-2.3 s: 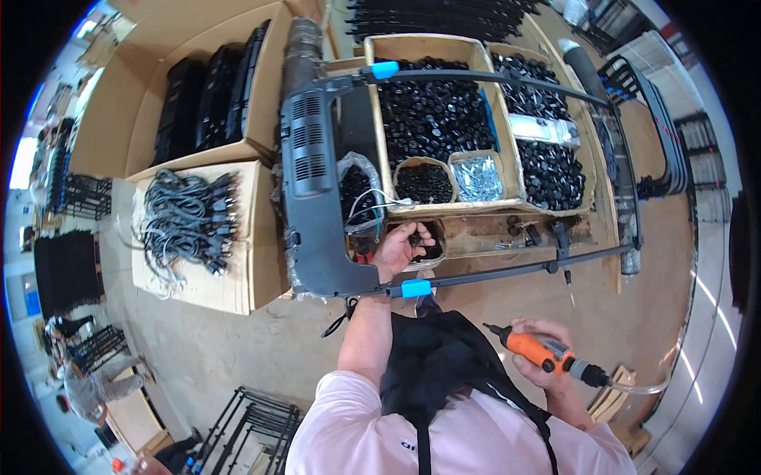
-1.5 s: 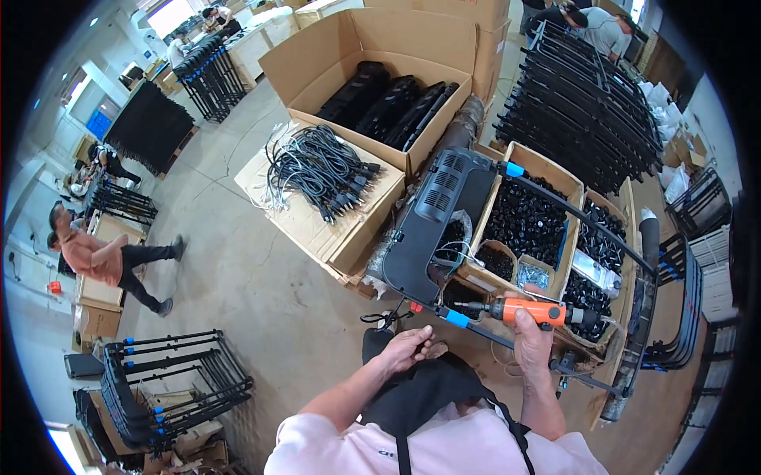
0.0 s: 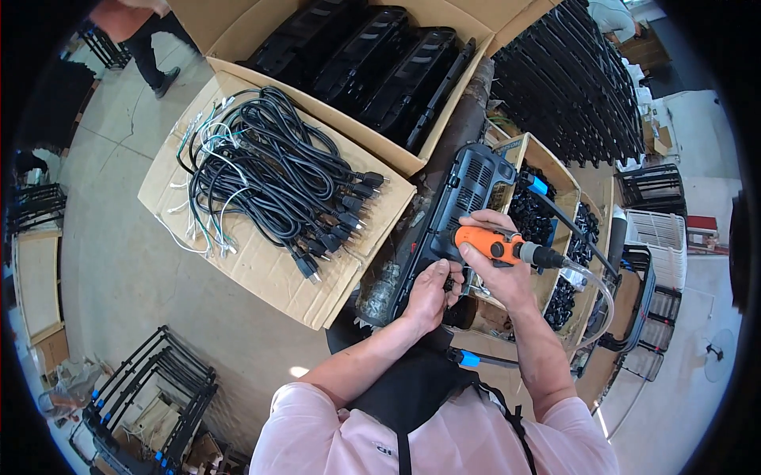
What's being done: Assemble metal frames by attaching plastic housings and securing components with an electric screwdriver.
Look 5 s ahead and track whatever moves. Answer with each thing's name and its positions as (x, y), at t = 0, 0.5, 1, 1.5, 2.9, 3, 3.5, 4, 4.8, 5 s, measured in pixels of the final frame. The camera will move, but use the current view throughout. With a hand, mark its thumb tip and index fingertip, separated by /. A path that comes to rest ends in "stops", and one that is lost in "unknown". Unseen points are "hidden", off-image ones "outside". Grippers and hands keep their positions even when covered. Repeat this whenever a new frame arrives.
orange powered screwdriver: (496, 245) (484, 248) (511, 259) (541, 345) (485, 368) (484, 367) (495, 376) (488, 379) (455, 363) (454, 363)
handful of small black screws: (448, 284) (449, 299) (450, 315) (450, 330) hidden hidden (427, 360) (423, 356) (425, 361) (426, 363)
left hand: (443, 261)/(457, 269) (450, 263)/(462, 270) (458, 269)/(465, 269) (455, 306)/(460, 314) (441, 357)/(446, 352) (437, 354)/(442, 350) (424, 343)/(433, 345) (417, 338)/(430, 337) (424, 344)/(438, 345) (426, 346)/(438, 346)
right hand: (464, 249)/(476, 216) (456, 253)/(460, 230) (477, 265)/(490, 228) (523, 349)/(539, 319) (467, 373)/(468, 357) (465, 373)/(466, 360) (471, 383)/(476, 362) (465, 386)/(469, 366) (436, 369)/(434, 352) (436, 371)/(433, 353)

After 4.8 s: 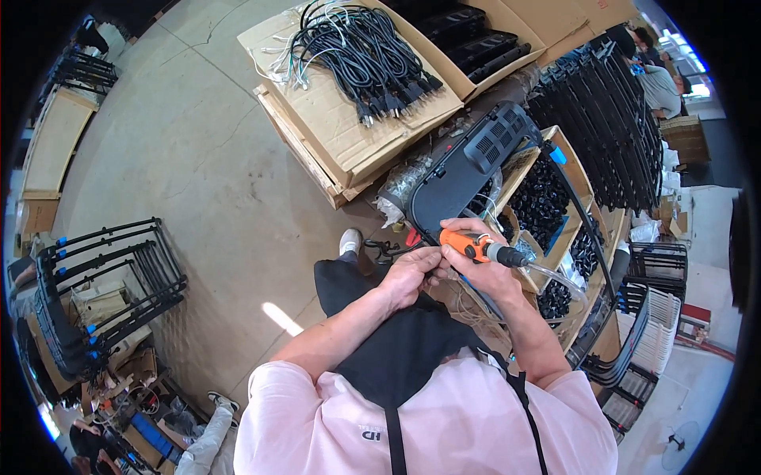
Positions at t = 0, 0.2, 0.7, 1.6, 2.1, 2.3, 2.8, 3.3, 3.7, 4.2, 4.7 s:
orange powered screwdriver: (470, 246) (470, 244) (513, 240) (505, 213) (476, 197) (471, 197) (500, 192) (532, 206) (550, 197) (547, 192) (552, 196)
handful of small black screws: (429, 271) (429, 272) (424, 248) (427, 217) (431, 232) hidden hidden hidden hidden hidden hidden
left hand: (433, 249)/(446, 256) (435, 251)/(446, 257) (426, 221)/(437, 228) (430, 190)/(442, 198) (436, 210)/(447, 220) (433, 213)/(445, 223) (432, 201)/(443, 208) (450, 178)/(457, 190) (469, 167)/(478, 176) (470, 168)/(481, 174) (482, 184)/(494, 191)
right hand: (449, 250)/(452, 227) (449, 250)/(451, 226) (486, 244)/(499, 211) (479, 216)/(493, 186) (453, 196)/(462, 173) (447, 198)/(452, 177) (471, 193)/(486, 167) (514, 205)/(527, 181) (535, 195)/(543, 172) (536, 191)/(540, 168) (541, 192)/(549, 170)

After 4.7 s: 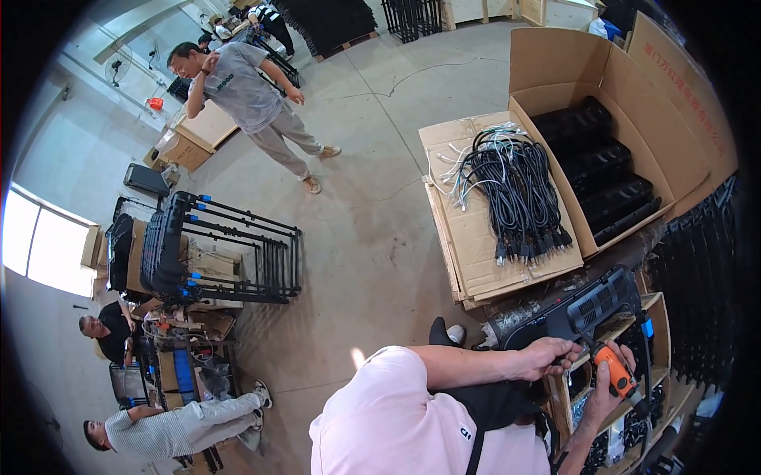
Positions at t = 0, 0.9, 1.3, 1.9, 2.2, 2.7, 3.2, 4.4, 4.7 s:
orange powered screwdriver: (614, 370) (620, 373) (622, 375) (633, 382) (662, 366) (677, 330) (670, 308) (665, 319) (670, 327)
handful of small black screws: hidden hidden hidden (533, 358) (536, 353) (542, 350) (550, 351) hidden hidden
left hand: (570, 340)/(577, 348) (561, 335)/(561, 346) (553, 333)/(557, 346) (548, 339)/(551, 345) (551, 334)/(552, 345) (557, 333)/(558, 343) (563, 336)/(565, 343) (619, 312)/(619, 322) (626, 314)/(621, 330)
right hand: (605, 365)/(623, 346) (611, 366)/(629, 348) (615, 368)/(633, 350) (622, 373)/(641, 358) (651, 357)/(667, 343) (665, 320)/(674, 312) (658, 306)/(664, 298) (655, 316)/(662, 302) (661, 323)/(668, 310)

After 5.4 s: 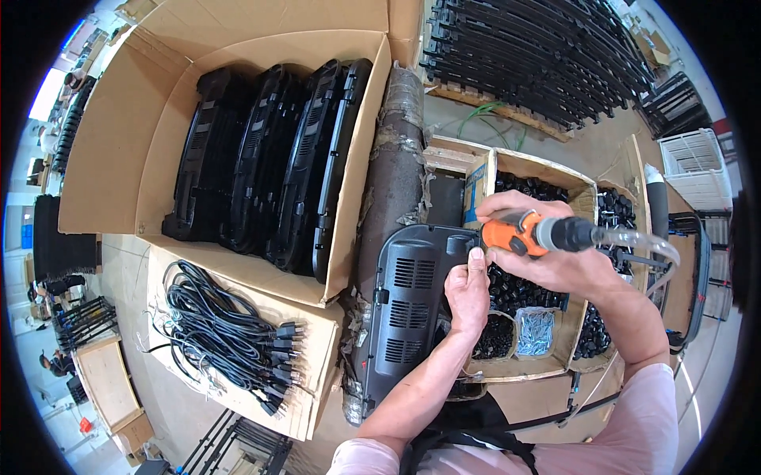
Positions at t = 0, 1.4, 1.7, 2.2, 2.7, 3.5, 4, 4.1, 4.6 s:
orange powered screwdriver: (523, 233) (575, 327) (561, 334) (506, 241) (466, 240) (465, 347) (415, 325) (409, 306) (378, 310)
handful of small black screws: hidden (459, 296) (459, 297) (454, 307) (449, 317) (429, 282) (428, 290) (443, 297) (468, 364)
left hand: (474, 251)/(488, 269) (444, 266)/(460, 267) (444, 265)/(458, 265) (463, 288)/(479, 286) (440, 290)/(449, 280) (398, 260)/(416, 254) (399, 268)/(422, 259) (418, 277)/(438, 267) (457, 345)/(471, 341)
right hand: (500, 255)/(490, 214) (535, 306)/(538, 250) (525, 310)/(529, 255) (471, 236)/(472, 186) (446, 239)/(443, 210) (454, 313)/(448, 251) (414, 297)/(408, 238) (405, 285)/(397, 231) (383, 288)/(377, 258)

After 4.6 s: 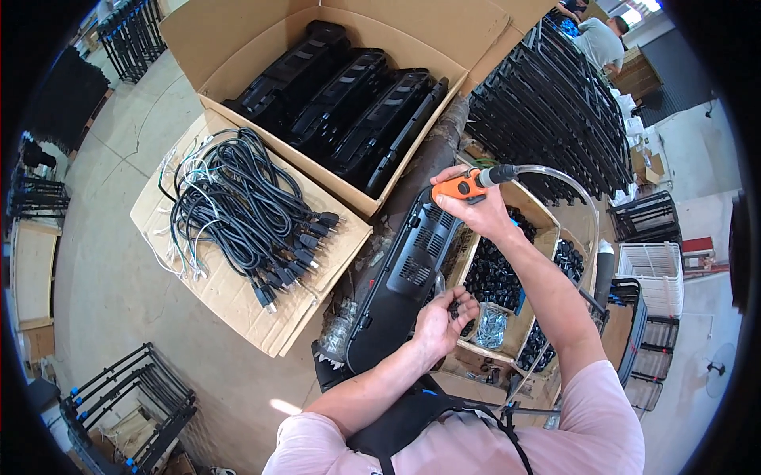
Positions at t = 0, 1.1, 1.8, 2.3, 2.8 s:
orange powered screwdriver: (463, 186) (575, 446) (464, 382) (460, 365) (460, 365)
left hand: (450, 291)/(461, 290) (430, 349)/(421, 340) (435, 376)/(408, 378) (440, 381)/(418, 377) (426, 402)/(414, 393)
right hand: (439, 200)/(441, 181) (555, 452)/(566, 431) (452, 369)/(448, 367) (450, 419)/(441, 422) (538, 251)/(540, 246)

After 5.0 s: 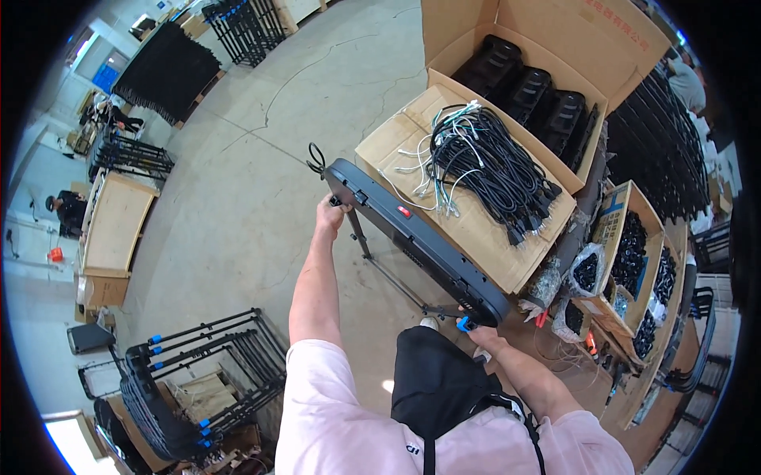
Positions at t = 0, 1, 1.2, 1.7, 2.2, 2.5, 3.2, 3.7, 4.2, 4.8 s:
black metal frame with blue clips: hidden (708, 367) (708, 367) (704, 366) (703, 366) (692, 402) (638, 450) (674, 419) (650, 263) (614, 248)
left hand: (351, 207)/(348, 199) (458, 324)/(448, 327) (479, 327)/(469, 330) (477, 371)/(469, 374) (496, 374)/(487, 372) (614, 369)/(609, 365) (631, 462)/(627, 461) (663, 440)/(660, 436) (613, 272)/(609, 275) (550, 252)/(539, 248)
right hand: (456, 325)/(461, 316) (606, 384)/(604, 381) (652, 389)/(649, 387) (685, 391)/(684, 393) (688, 387)/(684, 391) (670, 414)/(665, 419) (565, 451)/(563, 439) (605, 457)/(607, 446) (658, 442)/(658, 434) (643, 403)/(639, 400)

